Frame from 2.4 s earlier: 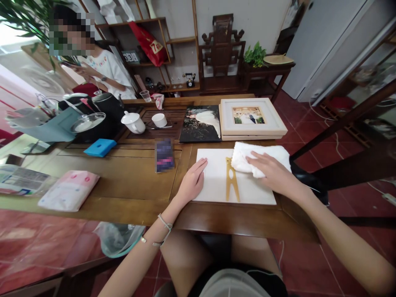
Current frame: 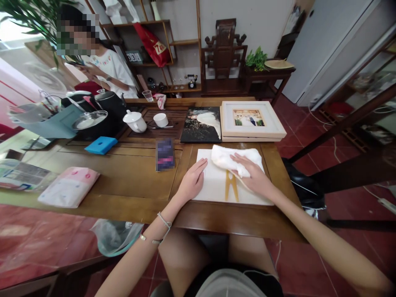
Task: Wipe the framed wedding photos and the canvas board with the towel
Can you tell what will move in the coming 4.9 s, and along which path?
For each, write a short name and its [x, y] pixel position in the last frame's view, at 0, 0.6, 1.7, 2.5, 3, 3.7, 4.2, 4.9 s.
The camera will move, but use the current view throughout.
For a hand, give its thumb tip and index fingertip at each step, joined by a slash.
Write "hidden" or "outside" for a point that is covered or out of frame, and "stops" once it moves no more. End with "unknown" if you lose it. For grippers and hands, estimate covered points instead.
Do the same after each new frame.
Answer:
white towel: [237, 161] [246, 153] [263, 181] [259, 163] [261, 180] [218, 152] [255, 155] [250, 155]
right hand: [236, 173]/[227, 159] [246, 162]/[236, 150] [269, 204]/[241, 186] [263, 181]/[241, 169] [275, 201]/[243, 186] [211, 161]/[202, 156] [245, 165]/[234, 156] [240, 162]/[234, 155]

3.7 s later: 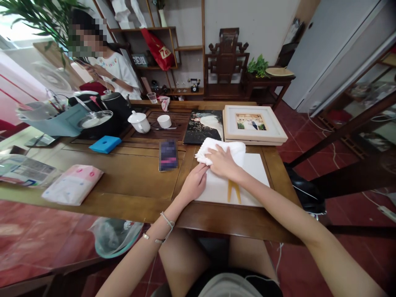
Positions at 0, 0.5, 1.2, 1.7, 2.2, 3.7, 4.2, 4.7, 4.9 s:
white towel: [222, 154] [258, 158] [253, 157] [237, 161] [235, 185] [246, 196] [234, 174] stops
right hand: [215, 163]/[205, 157] [248, 167]/[237, 158] [242, 164]/[236, 158] [235, 172]/[221, 162] [241, 204]/[217, 192] [248, 219]/[224, 203] [223, 192]/[212, 179] [227, 192]/[214, 179] [220, 195]/[210, 180]

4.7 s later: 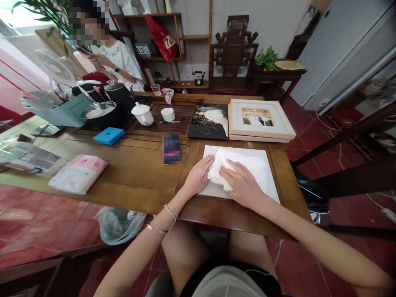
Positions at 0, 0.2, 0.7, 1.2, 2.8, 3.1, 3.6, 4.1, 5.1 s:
white towel: [238, 171] [237, 171] [238, 175] [223, 152] hidden [223, 154] [264, 159] [243, 153] [245, 174]
right hand: [230, 188]/[218, 174] [224, 190]/[214, 175] [238, 187]/[224, 167] [220, 150]/[219, 153] unknown

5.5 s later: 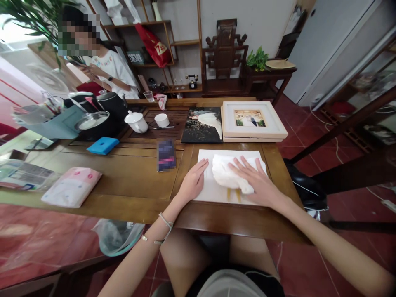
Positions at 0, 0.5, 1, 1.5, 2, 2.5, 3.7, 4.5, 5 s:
white towel: [238, 172] [264, 192] [252, 157] [259, 191] [241, 169] [231, 165] [228, 198] [230, 151] [265, 192]
right hand: [250, 190]/[229, 165] [282, 214]/[244, 195] [250, 172]/[237, 161] [271, 213]/[238, 194] [239, 192]/[216, 179] [233, 182]/[211, 169] [220, 219]/[202, 199] [226, 164]/[213, 156] [275, 213]/[241, 195]

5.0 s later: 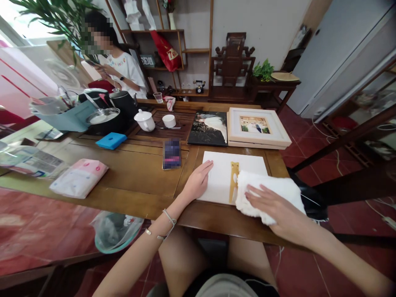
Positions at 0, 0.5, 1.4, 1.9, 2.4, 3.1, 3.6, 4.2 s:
white towel: [268, 196] [264, 163] [243, 167] [243, 172] [230, 176] [234, 165] [247, 164] [239, 197]
right hand: [277, 217]/[244, 197] [255, 175]/[242, 162] [232, 174]/[219, 162] [249, 187]/[235, 168] [231, 190]/[215, 176] [231, 184]/[218, 170] [253, 180]/[235, 167] [259, 213]/[232, 205]

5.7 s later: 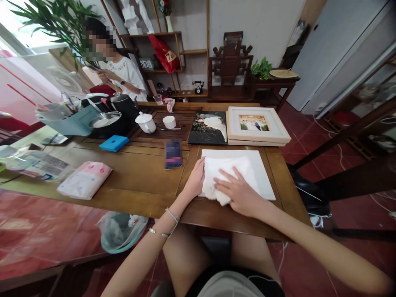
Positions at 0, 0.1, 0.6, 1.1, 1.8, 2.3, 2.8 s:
white towel: [229, 177] [233, 191] [219, 153] [232, 189] [266, 174] [279, 177] [279, 177]
white canvas photo board with yellow stand: [233, 174] [233, 174] [233, 174] [233, 174] [234, 172] [216, 186] [225, 149]
left hand: [206, 171]/[210, 158] [206, 171]/[210, 159] [196, 171]/[199, 166] [194, 174]/[199, 168] [203, 171]/[203, 167] [194, 177]/[189, 177] [179, 172]/[178, 160]
right hand: [235, 197]/[213, 187] [246, 209]/[218, 199] [221, 164]/[209, 156] [258, 202]/[231, 194] [258, 189]/[249, 177] [238, 216]/[233, 196] [243, 173]/[241, 160]

